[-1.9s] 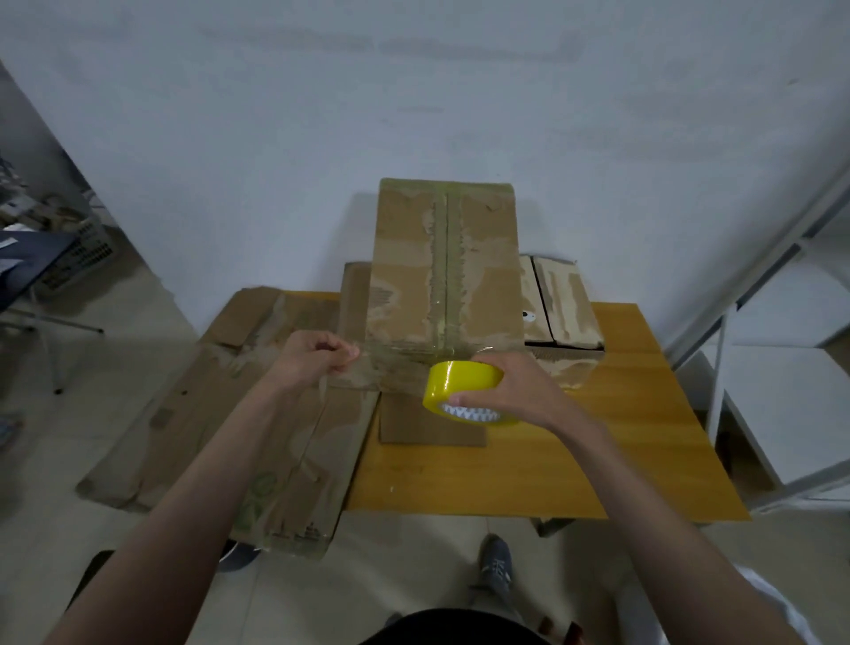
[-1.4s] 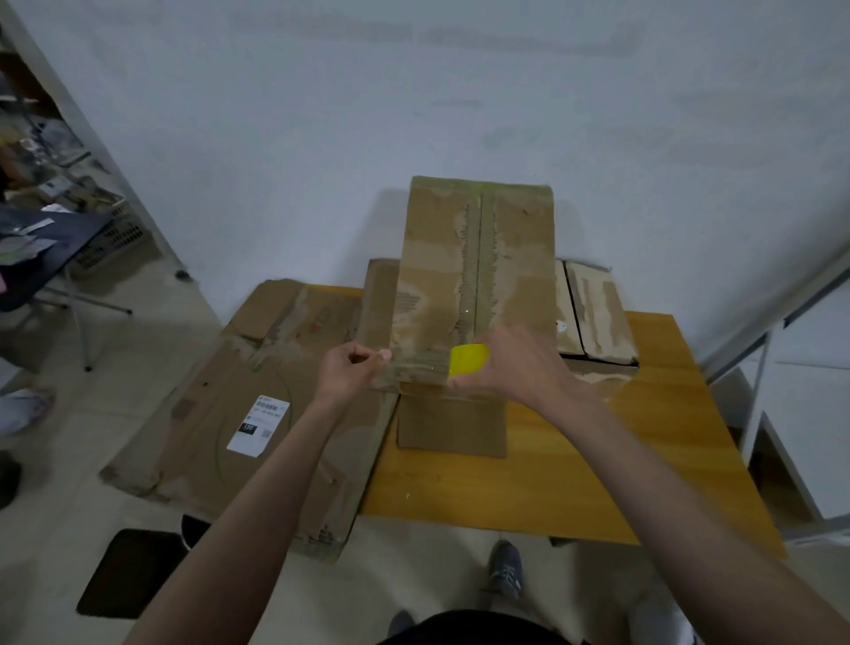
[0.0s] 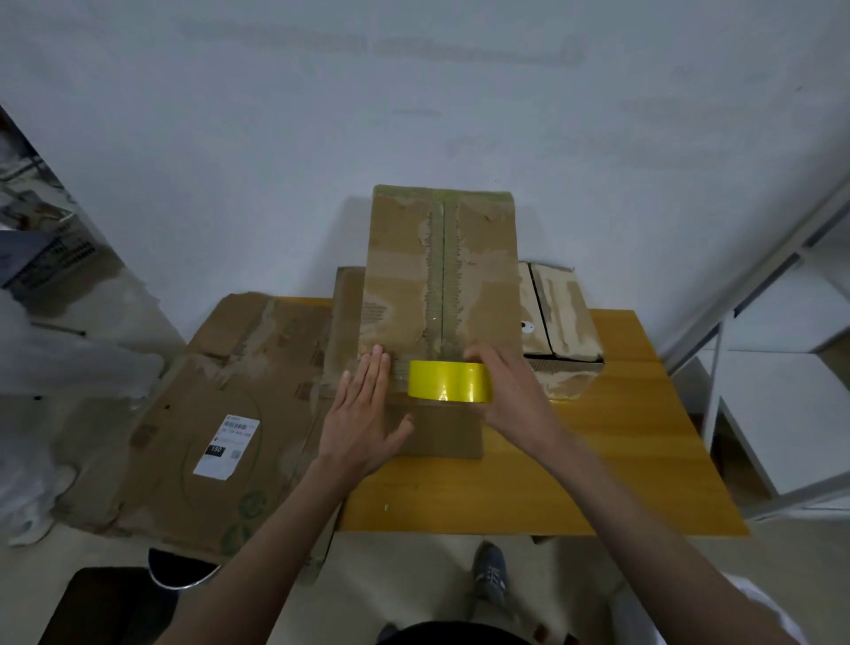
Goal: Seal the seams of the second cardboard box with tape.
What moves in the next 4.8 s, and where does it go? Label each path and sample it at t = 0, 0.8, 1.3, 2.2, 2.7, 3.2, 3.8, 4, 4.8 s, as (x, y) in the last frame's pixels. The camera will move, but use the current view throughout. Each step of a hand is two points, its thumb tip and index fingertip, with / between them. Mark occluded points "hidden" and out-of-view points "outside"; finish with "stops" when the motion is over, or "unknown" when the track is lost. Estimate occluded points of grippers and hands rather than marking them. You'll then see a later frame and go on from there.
yellow tape roll: (449, 382) (485, 368) (493, 383) (527, 370) (564, 367) (569, 375) (554, 385) (553, 385) (559, 393)
left hand: (409, 413)/(380, 354) (438, 423)/(404, 357) (464, 426)/(432, 352) (499, 429)/(473, 351) (497, 433)/(470, 353) (498, 435)/(485, 357) (497, 435)/(485, 358) (503, 427)/(486, 357) (539, 414)/(518, 349)
right hand: (468, 406)/(463, 364) (515, 390)/(507, 352) (514, 384)/(517, 359) (547, 376)/(555, 341) (591, 386)/(588, 345) (593, 393)/(593, 356) (577, 400)/(571, 379) (572, 400)/(575, 370) (557, 399)/(582, 378)

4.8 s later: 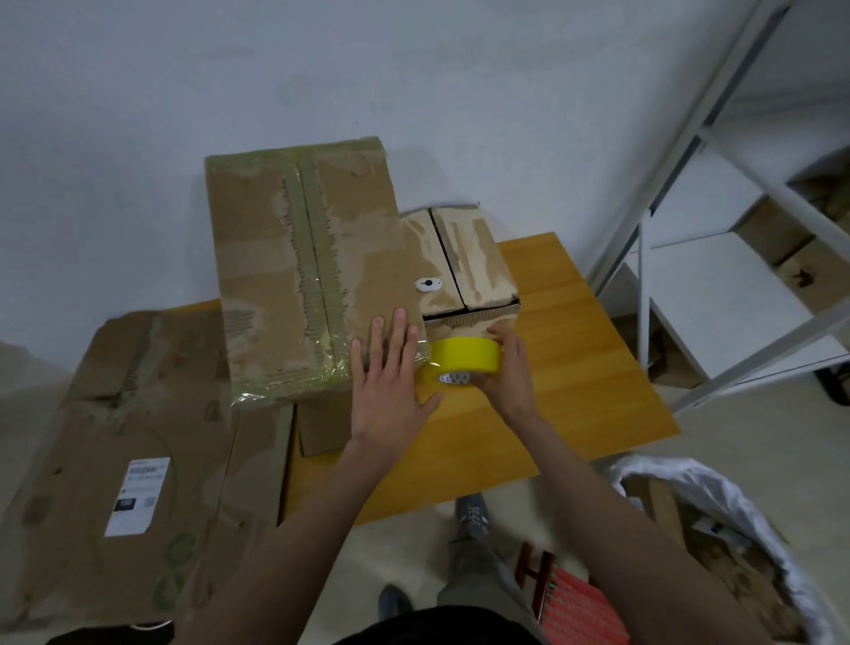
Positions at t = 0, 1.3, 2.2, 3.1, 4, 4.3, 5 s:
small white box cutter: (428, 283) (429, 281) (468, 303) (469, 363) (457, 360) (448, 354) (499, 418)
left hand: (443, 389)/(406, 324) (442, 373)/(398, 339) (448, 377)/(398, 343) (448, 334)/(445, 324) (448, 342)/(438, 331) (432, 332)/(436, 329) (446, 342)/(436, 335)
right hand: (459, 367)/(488, 333) (445, 289)/(428, 274) (462, 304)/(458, 302) (465, 358)/(460, 347) (446, 359)/(446, 356) (439, 356)/(440, 362) (502, 418)/(500, 410)

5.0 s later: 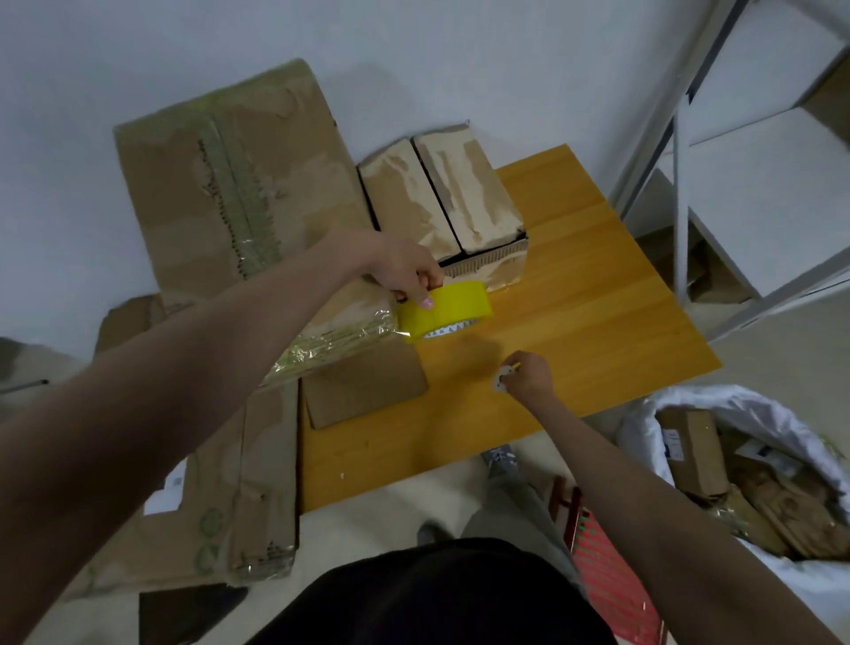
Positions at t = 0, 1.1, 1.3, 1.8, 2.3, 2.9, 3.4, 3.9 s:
yellow tape roll: (445, 310) (442, 310) (442, 308) (481, 269) (457, 271) (455, 272) (456, 275) (463, 281)
left hand: (430, 304)/(420, 296) (401, 338)/(404, 324) (400, 339)/(404, 323) (439, 314)/(417, 295) (447, 264)/(426, 251) (435, 267)/(422, 223) (430, 258)/(437, 233) (435, 268)/(434, 248)
right hand: (510, 373)/(509, 365) (451, 318)/(450, 282) (452, 316)/(449, 280) (501, 286)/(500, 249) (459, 310)/(482, 274) (447, 310)/(476, 277) (453, 307)/(476, 278) (461, 313)/(479, 283)

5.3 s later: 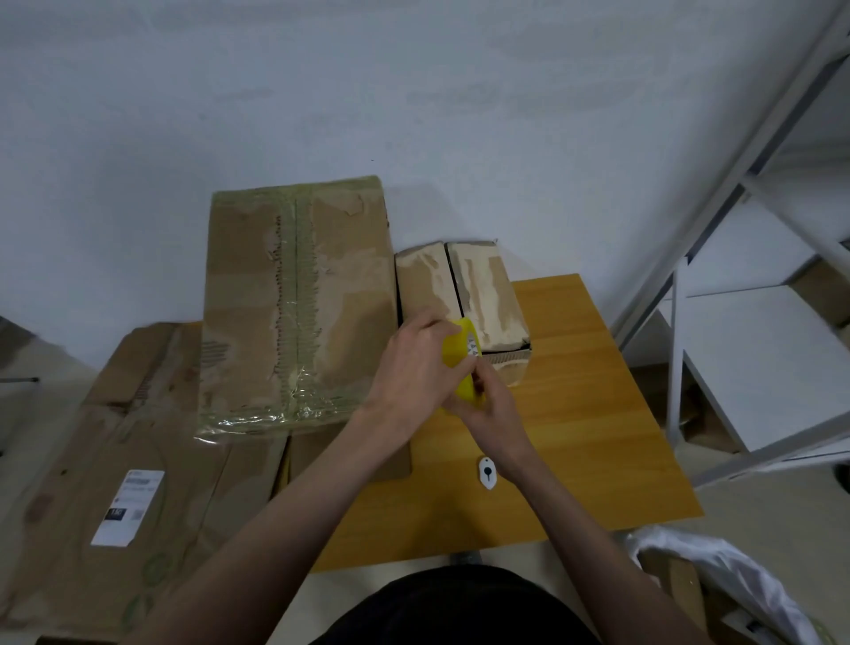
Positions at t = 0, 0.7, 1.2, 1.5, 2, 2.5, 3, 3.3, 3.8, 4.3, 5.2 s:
yellow tape roll: (462, 356) (452, 356) (462, 351) (460, 349) (458, 346) (460, 346) (459, 359) (465, 367) (474, 380) (481, 395) (552, 444)
left hand: (472, 350)/(459, 324) (427, 330)/(441, 311) (468, 337)/(453, 322) (460, 335)/(449, 326) (459, 330)/(450, 327) (473, 329)/(456, 319) (449, 321)/(448, 320) (449, 337)/(446, 339) (444, 352)/(440, 355) (460, 358)/(467, 351) (497, 442)/(493, 417)
right hand: (437, 386)/(454, 381) (431, 389)/(453, 385) (431, 382)/(451, 370) (434, 379)/(447, 365) (435, 379)/(449, 368) (440, 380)/(460, 377) (448, 386)/(470, 384) (458, 389)/(468, 386) (462, 387)/(473, 341) (474, 400)/(484, 383) (530, 452)/(532, 437)

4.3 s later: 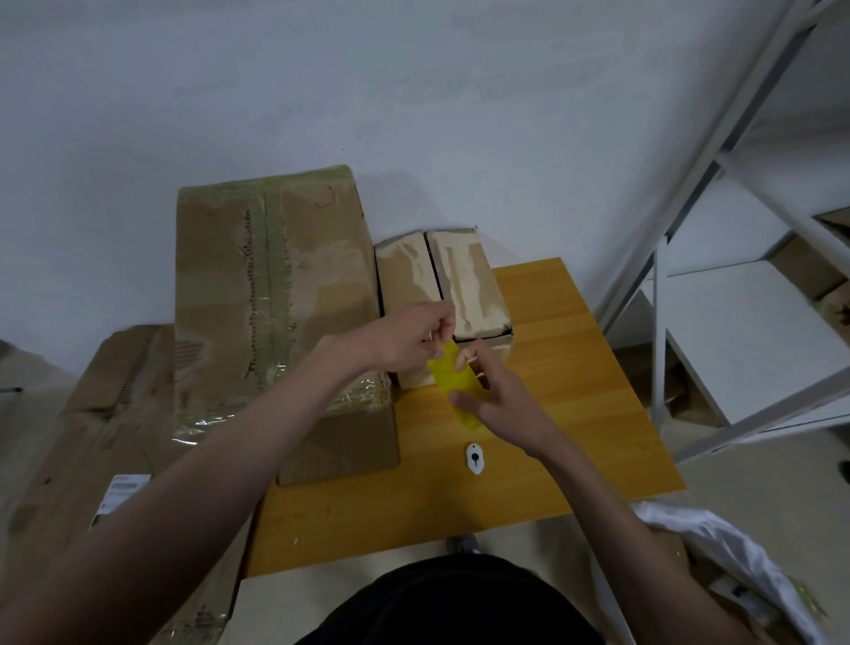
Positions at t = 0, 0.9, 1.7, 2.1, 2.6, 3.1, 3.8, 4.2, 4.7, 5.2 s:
yellow tape roll: (458, 382) (536, 429) (523, 440) stops
left hand: (436, 346)/(443, 338) (479, 428)/(475, 404) (369, 410)/(379, 388) (311, 416)/(296, 410) (303, 412)/(300, 410) (283, 420)/(274, 414) (187, 436)/(173, 432) (180, 436)/(171, 431) (172, 433)/(165, 417) (220, 416)/(150, 395)
right hand: (452, 387)/(460, 370) (514, 436)/(516, 421) (429, 389)/(422, 375) (314, 407)/(327, 406) (325, 412)/(329, 404) (305, 413)/(304, 405) (362, 408)/(360, 404) (369, 404)/(365, 399) (354, 394)/(380, 379) (373, 391)/(388, 363)

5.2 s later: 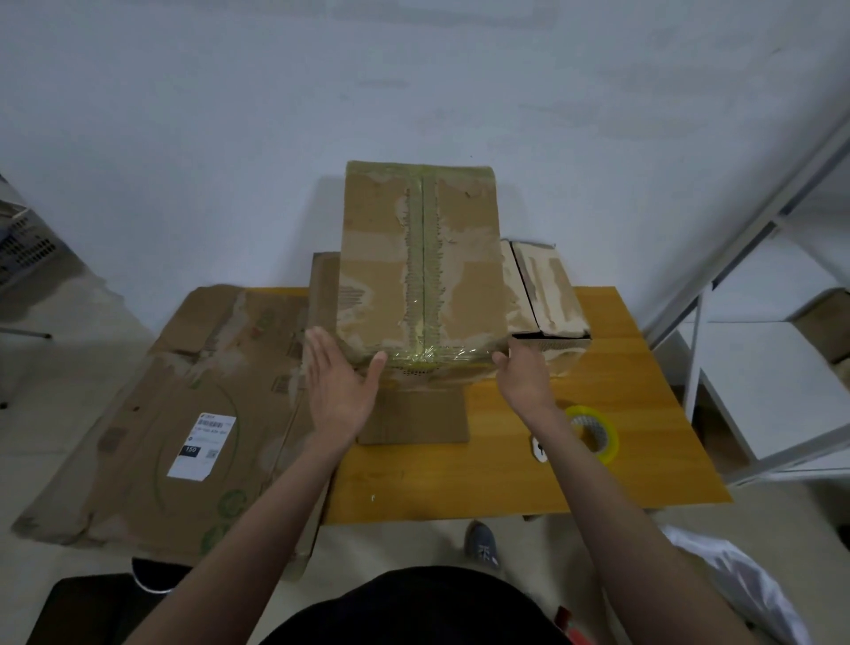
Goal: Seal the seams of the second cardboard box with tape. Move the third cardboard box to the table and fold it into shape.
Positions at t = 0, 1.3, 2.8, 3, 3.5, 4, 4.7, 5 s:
large brown cardboard box: (421, 274) (421, 274) (389, 298) (371, 289) (329, 333) (353, 370) (350, 368) (339, 390)
left hand: (382, 351)/(317, 326) (383, 319)/(345, 265) (325, 156)/(268, 113) (281, 140)/(202, 80) (275, 356)/(213, 325) (311, 374)/(272, 340) (319, 396)/(245, 326) (263, 372)/(196, 318)
right hand: (501, 355)/(511, 335) (482, 325)/(493, 298) (461, 138)/(490, 117) (459, 118)/(501, 78) (414, 316)/(432, 331) (407, 365)/(440, 351) (404, 395)/(470, 324) (398, 385)/(441, 338)

